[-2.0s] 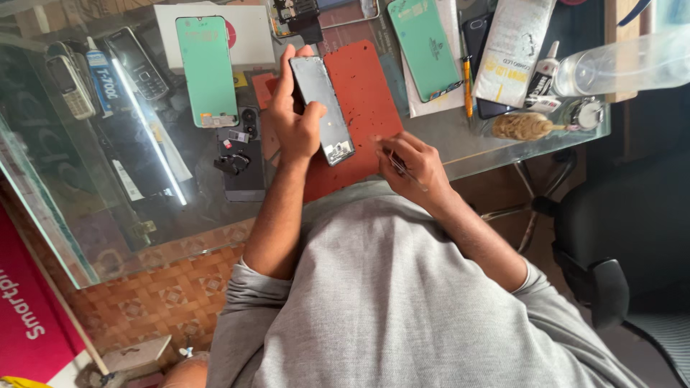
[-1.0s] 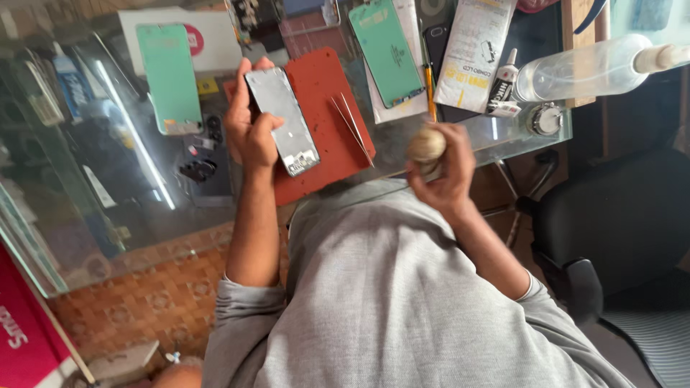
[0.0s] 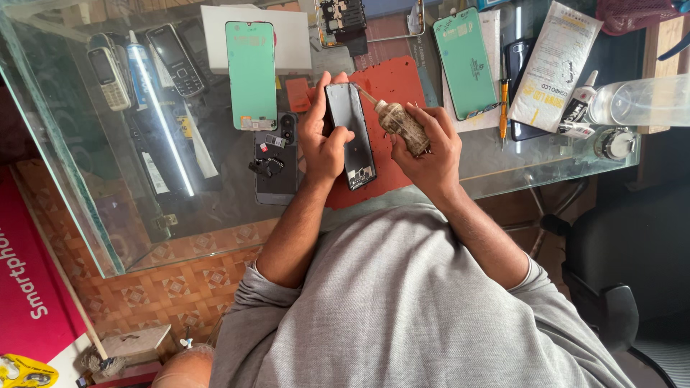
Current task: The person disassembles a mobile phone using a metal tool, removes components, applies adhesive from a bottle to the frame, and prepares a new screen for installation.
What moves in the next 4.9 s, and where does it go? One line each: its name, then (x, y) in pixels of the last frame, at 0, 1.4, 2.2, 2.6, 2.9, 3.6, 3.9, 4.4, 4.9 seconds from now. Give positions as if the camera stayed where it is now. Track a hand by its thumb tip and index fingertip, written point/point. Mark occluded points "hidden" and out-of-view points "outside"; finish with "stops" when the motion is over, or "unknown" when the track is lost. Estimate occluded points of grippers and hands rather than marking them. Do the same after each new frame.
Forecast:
smartphone frame with grey panel: (350, 136) (345, 124) (342, 124) (342, 125) (341, 125) (342, 127) (346, 124) (348, 130) (352, 140)
metal tweezers: (425, 135) (425, 135) (425, 135) (425, 135) (425, 135) (425, 135) (425, 135) (425, 135) (411, 131)
small grimy squeeze bottle with needle nozzle: (404, 127) (431, 211) (418, 210) (427, 205) (429, 201) (437, 186) (530, 170) (585, 152) (585, 152)
left hand: (339, 130)/(325, 73) (338, 126)/(317, 69) (336, 127)/(313, 74) (334, 128)/(310, 72) (334, 128)/(310, 70) (332, 126)/(311, 69) (336, 116)/(320, 64) (349, 111)/(337, 72) (352, 120)/(340, 84)
right hand: (398, 135)/(408, 105) (431, 219)/(432, 190) (417, 222)/(418, 192) (423, 214)/(425, 185) (426, 209)/(430, 182) (431, 196)/(440, 171) (521, 180)/(559, 158) (570, 159)/(619, 176) (408, 132)/(416, 130)

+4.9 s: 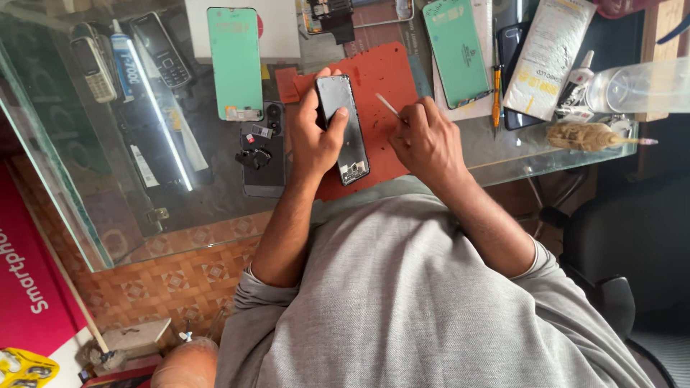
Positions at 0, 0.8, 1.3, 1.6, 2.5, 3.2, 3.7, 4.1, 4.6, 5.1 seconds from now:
metal tweezers: (401, 116) (372, 95) (371, 95) (373, 93) (372, 93) (398, 97) (393, 98) (377, 103) (376, 108) (373, 113)
right hand: (400, 119)/(407, 116) (370, 106)/(358, 83) (369, 108)/(358, 86) (372, 107)/(361, 84) (371, 104)/(361, 82) (390, 103)/(385, 71) (374, 85)/(371, 69) (363, 91)/(358, 72) (359, 95)/(354, 80) (356, 99)/(351, 84)

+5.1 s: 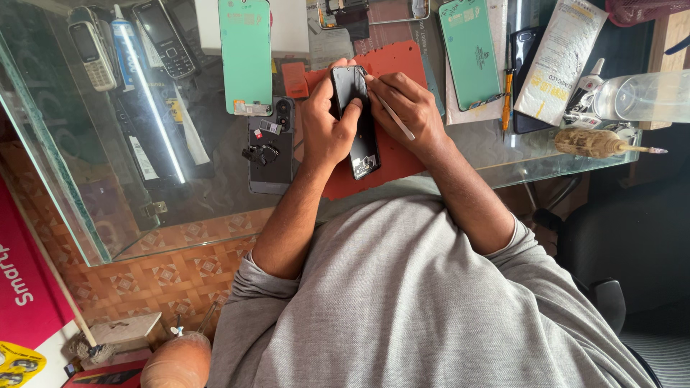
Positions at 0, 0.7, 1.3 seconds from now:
metal tweezers: (388, 108) (394, 106) (401, 96)
right hand: (372, 92)/(369, 77) (376, 92)/(373, 78) (380, 83)/(382, 70)

